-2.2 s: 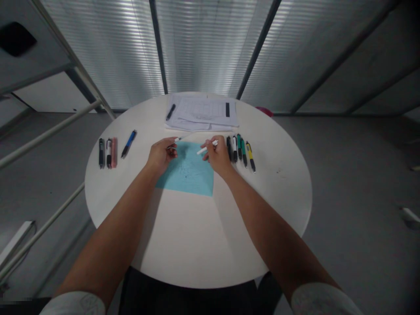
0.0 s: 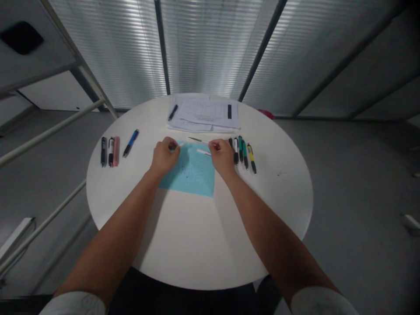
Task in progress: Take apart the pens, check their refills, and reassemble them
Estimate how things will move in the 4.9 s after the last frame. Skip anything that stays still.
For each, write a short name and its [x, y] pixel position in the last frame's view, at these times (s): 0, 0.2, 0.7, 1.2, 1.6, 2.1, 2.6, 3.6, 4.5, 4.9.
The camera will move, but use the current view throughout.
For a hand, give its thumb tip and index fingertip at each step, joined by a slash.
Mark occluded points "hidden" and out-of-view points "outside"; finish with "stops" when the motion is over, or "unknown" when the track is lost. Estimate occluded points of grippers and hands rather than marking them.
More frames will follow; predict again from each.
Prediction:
thin pen refill: [199, 140] [195, 146] [196, 149] [198, 149] [198, 149] [198, 149] [197, 149] [198, 145] stops
left hand: [180, 150]/[178, 147] [179, 154]/[179, 153] [178, 152]/[179, 149] [155, 137]/[158, 137] [155, 138]/[157, 137] [157, 140]/[158, 138] [177, 152]/[179, 146] stops
right hand: [211, 145]/[209, 145] [208, 150]/[205, 150] [210, 151]/[205, 148] [221, 142]/[218, 140] [220, 144]/[216, 142] [211, 150]/[207, 147] [207, 151]/[202, 149] [201, 151]/[198, 153] stops

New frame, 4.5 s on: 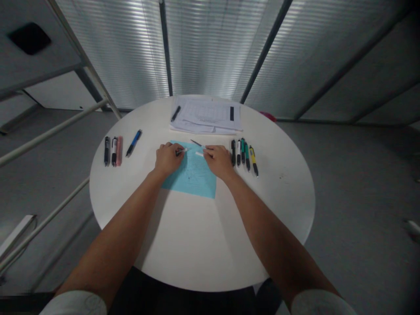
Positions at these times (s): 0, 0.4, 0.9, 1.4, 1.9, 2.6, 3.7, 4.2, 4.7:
thin pen refill: [201, 145] [202, 146] [203, 145] [204, 146] [205, 146] [207, 146] [207, 145] [205, 146] [209, 148]
left hand: [182, 153]/[183, 150] [181, 153]/[183, 150] [182, 153]/[183, 150] [182, 153]/[183, 150] [182, 152]/[182, 149] [182, 152]/[183, 149] [182, 152]/[183, 150] [184, 149]/[185, 146] [190, 152]/[192, 150]
right hand: [204, 153]/[201, 153] [205, 153]/[202, 154] [205, 153]/[201, 154] [206, 152]/[202, 154] [206, 152]/[202, 152] [213, 150]/[209, 146] [214, 149]/[212, 150] [208, 146]/[207, 145] [207, 145]/[214, 146]

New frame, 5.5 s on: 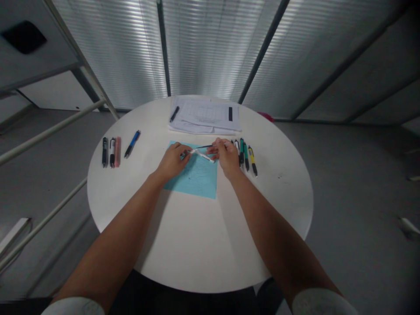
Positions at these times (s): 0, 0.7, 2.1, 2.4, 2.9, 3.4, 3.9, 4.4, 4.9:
white pen barrel: [205, 157] [205, 157] [205, 157] [205, 157] [205, 157] [201, 158] [218, 147] [220, 138] [221, 137]
white pen tip section: [191, 152] [191, 154] [199, 156] [198, 158] hidden hidden hidden [194, 145] [195, 149]
thin pen refill: [209, 146] [209, 148] [208, 151] [207, 153] hidden hidden hidden [203, 138] hidden
left hand: [191, 155]/[193, 152] [192, 155]/[194, 153] [196, 158]/[205, 150] [199, 161]/[208, 150] [191, 152]/[198, 140] [186, 149]/[191, 136] [186, 149]/[191, 136] [189, 153]/[196, 142] [190, 156]/[199, 147]
right hand: [217, 136]/[213, 145] [213, 138]/[211, 146] [214, 143]/[202, 146] [210, 143]/[202, 141] [214, 143]/[208, 143] [198, 158]/[198, 156] [219, 138]/[216, 136] [220, 137]/[217, 139] [222, 136]/[218, 137]

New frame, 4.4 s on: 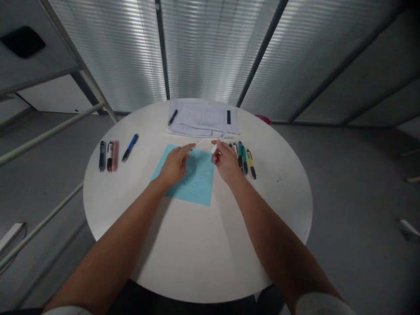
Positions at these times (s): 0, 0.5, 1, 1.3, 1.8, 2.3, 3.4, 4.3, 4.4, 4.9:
white pen barrel: [218, 143] [219, 142] [215, 144] [211, 147] [209, 149] [208, 153] stops
white pen tip section: [192, 149] [193, 152] [194, 156] [196, 155] [193, 157] [190, 157] stops
left hand: [187, 156]/[194, 145] [188, 159]/[197, 151] [190, 160]/[199, 152] [192, 160]/[200, 153] [193, 161]/[197, 154] [191, 159]/[195, 156] stops
right hand: [218, 141]/[215, 143] [220, 140]/[216, 140] [213, 144]/[212, 142] [205, 150]/[208, 145] [203, 153]/[211, 144] [203, 149]/[211, 154] [209, 145]/[210, 150] stops

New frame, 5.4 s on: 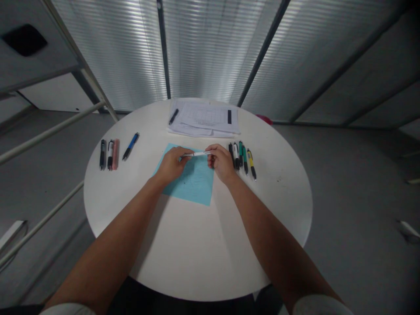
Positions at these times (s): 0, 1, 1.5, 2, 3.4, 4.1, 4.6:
white pen barrel: [206, 153] [206, 154] [205, 154] [206, 151] [207, 149] [210, 150] [220, 150]
white pen tip section: [188, 155] [188, 155] [187, 156] [187, 155] [187, 154] [193, 157] [200, 156]
right hand: [211, 149]/[208, 150] [208, 146]/[210, 154] [206, 144]/[212, 155] [209, 144]/[212, 148] [211, 143]/[212, 145] [228, 136]/[210, 148] [238, 138]/[224, 152]

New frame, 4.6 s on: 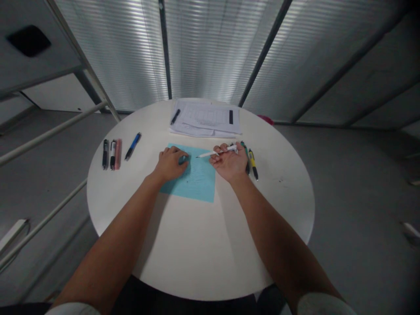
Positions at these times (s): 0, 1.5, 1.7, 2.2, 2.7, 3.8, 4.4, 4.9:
white pen barrel: [222, 151] [232, 151] [227, 155] [224, 154] [223, 158] [239, 156] [223, 155] [221, 146]
white pen tip section: [202, 156] [213, 160] [210, 164] [211, 165] hidden [219, 158] [226, 175] [228, 172]
right hand: [241, 138]/[227, 152] [213, 152]/[213, 152] [210, 158]/[210, 164] [211, 158]/[210, 165] [210, 159]/[208, 165] [221, 153]/[217, 159] [220, 142]/[220, 137] [224, 152]/[222, 138]

